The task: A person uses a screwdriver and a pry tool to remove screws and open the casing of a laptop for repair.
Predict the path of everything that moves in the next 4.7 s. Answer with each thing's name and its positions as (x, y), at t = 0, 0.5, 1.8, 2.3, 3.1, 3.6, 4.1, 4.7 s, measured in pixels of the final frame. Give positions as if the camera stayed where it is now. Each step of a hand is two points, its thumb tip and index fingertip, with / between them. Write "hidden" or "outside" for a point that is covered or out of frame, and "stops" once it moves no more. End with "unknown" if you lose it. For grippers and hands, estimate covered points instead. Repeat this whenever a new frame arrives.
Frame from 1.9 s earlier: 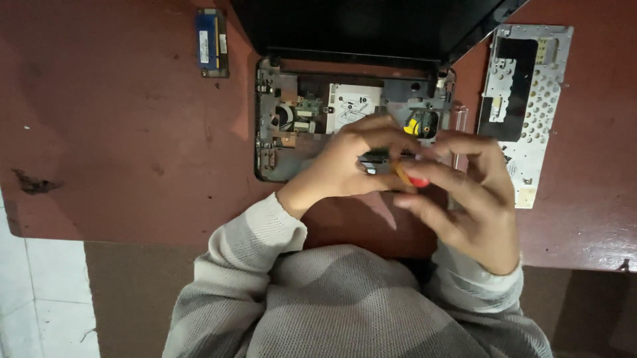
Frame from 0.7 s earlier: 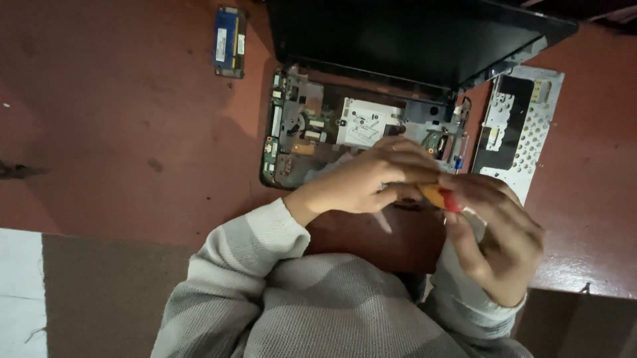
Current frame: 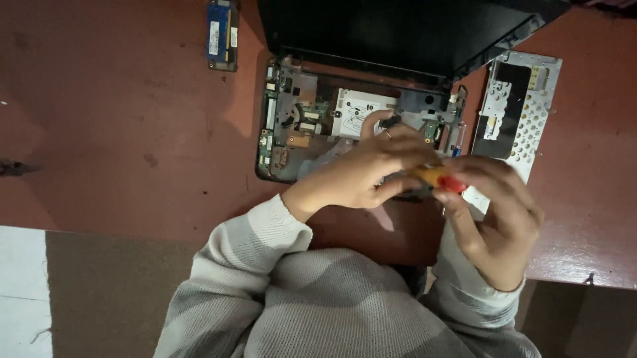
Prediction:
orange screwdriver with red cap: (432, 176) (433, 176) (472, 190) (433, 184) (400, 175) (396, 176) (386, 184) (397, 185)
left hand: (420, 186)/(442, 164) (419, 188)/(438, 166) (395, 175)/(390, 162) (301, 159)/(295, 168) (301, 160)/(297, 159) stops
right hand: (441, 190)/(450, 172) (450, 190)/(457, 163) (484, 207)/(508, 208) (451, 190)/(486, 181) (411, 183)/(433, 180) (403, 184)/(419, 180) (387, 190)/(409, 188) (404, 187)/(424, 190)

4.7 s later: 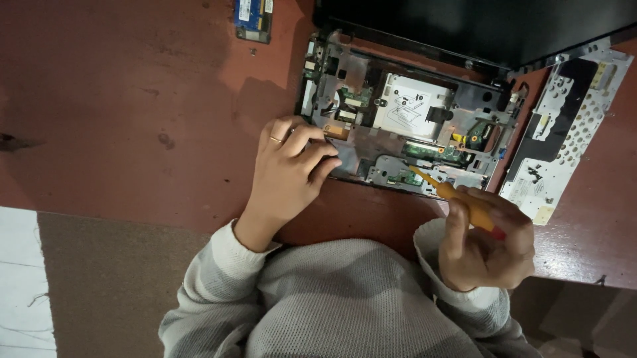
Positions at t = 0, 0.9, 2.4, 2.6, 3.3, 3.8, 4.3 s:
orange screwdriver with red cap: (454, 197) (434, 195) (446, 195) (444, 186) (443, 191) stops
left hand: (339, 156)/(331, 153) (339, 156)/(330, 153) (448, 211)/(453, 186) (433, 203)/(451, 175) (433, 202)/(456, 174) (433, 190)/(443, 188) (436, 200)/(448, 187)
right hand: (463, 201)/(485, 206) (424, 207)/(438, 201) (446, 227)/(456, 187) (466, 207)/(468, 183) (458, 211)/(458, 206) (466, 212)/(457, 195) (447, 217)/(455, 192)

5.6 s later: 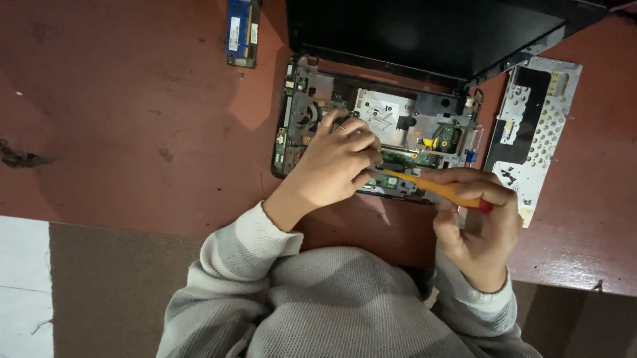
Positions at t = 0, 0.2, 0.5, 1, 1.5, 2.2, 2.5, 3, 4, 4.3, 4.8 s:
orange screwdriver with red cap: (436, 188) (440, 190) (431, 190) (397, 191) (394, 185) (393, 187) (391, 189) (388, 192) (374, 195) (381, 189) (368, 193)
left hand: (374, 177)/(372, 166) (373, 173)/(367, 167) (318, 163)/(313, 169) (317, 169)/(314, 163) (315, 184)/(315, 151) (310, 171)/(311, 149) (315, 168)/(314, 148) (315, 158)/(313, 148) (313, 156)/(314, 147) (313, 158)/(313, 147) (318, 168)/(314, 153)
right hand: (444, 202)/(460, 195) (449, 203)/(467, 198) (438, 197)/(469, 192) (393, 193)/(419, 197) (398, 192)/(424, 195) (394, 192)/(421, 194) (392, 194)/(416, 194) (391, 193)/(412, 195) (383, 192)/(386, 195) (364, 183)/(400, 177) (370, 213)/(351, 221)

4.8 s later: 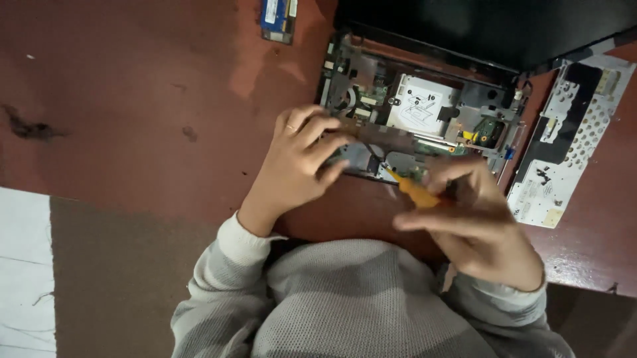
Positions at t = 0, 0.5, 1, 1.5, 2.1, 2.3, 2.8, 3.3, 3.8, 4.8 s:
orange screwdriver with red cap: (414, 191) (423, 196) (412, 192) (419, 202) (413, 188) (416, 196) (425, 202) (411, 197) (418, 194) (442, 195)
left hand: (351, 159)/(348, 144) (419, 200)/(426, 186) (410, 201)/(428, 183) (419, 200)/(411, 179) (417, 209)/(422, 175) (413, 205)/(416, 181) (410, 206)/(420, 181) (409, 215)/(408, 193) (390, 215)/(405, 154) (385, 175)/(381, 167)
right hand: (411, 211)/(399, 220) (423, 218)/(426, 193) (428, 220)/(432, 186) (419, 234)/(413, 202) (432, 208)/(420, 186) (417, 241)/(419, 195) (438, 237)/(426, 175) (400, 217)/(426, 189) (416, 215)/(424, 183) (438, 199)/(464, 200)

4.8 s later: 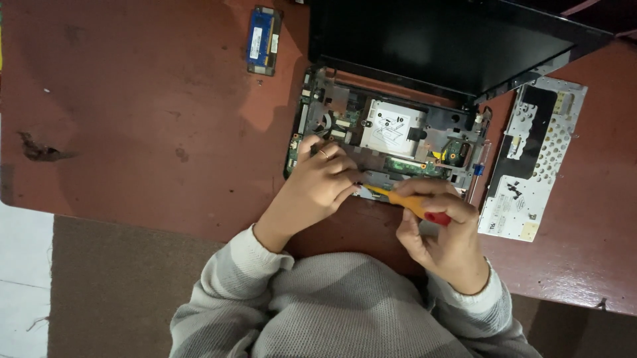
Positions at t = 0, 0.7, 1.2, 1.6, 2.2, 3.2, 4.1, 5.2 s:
orange screwdriver with red cap: (407, 202) (494, 210) (491, 234) (489, 232) (478, 227) (470, 222) (464, 215) (462, 212)
left hand: (363, 188)/(359, 180) (326, 173)/(323, 173) (388, 211)/(390, 187) (400, 195)/(392, 174) (398, 194)/(392, 173) (425, 208)/(419, 171) (447, 225)/(472, 206) (444, 221)/(464, 202)
right hand: (405, 206)/(425, 205) (502, 214)/(551, 209) (489, 231)/(524, 247) (485, 230)/(524, 248) (477, 227)/(508, 245) (463, 252)/(477, 230) (474, 230)/(475, 208) (476, 230)/(479, 212)

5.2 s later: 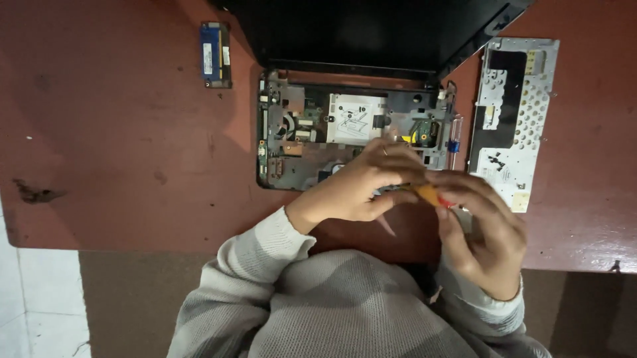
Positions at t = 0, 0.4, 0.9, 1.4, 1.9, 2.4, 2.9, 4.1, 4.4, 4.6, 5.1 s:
orange screwdriver with red cap: (428, 194) (425, 194) (429, 201) (439, 210) (454, 205) (470, 208) (511, 200) (447, 159) stops
grey metal touchpad bracket: (337, 170) (337, 170) (337, 170) (337, 170) (337, 170) (337, 170) (337, 170) (355, 174) (363, 177) (359, 183) (274, 166)
left hand: (417, 205)/(432, 183) (421, 222)/(433, 178) (424, 208)/(430, 196) (395, 198)/(397, 180) (392, 192)/(398, 181) (399, 189)/(392, 183) (286, 165)/(284, 173) (345, 191)/(333, 163) (346, 192)/(335, 166) (343, 192)/(330, 169) (252, 160)/(260, 170)
right hand: (440, 211)/(439, 192) (433, 210)/(436, 192) (432, 221)/(431, 201) (441, 224)/(446, 201) (474, 222)/(478, 195) (496, 226)/(497, 205) (518, 176)/(548, 168) (387, 194)/(401, 168) (393, 193)/(405, 176) (407, 197)/(411, 189) (333, 202)/(334, 189)

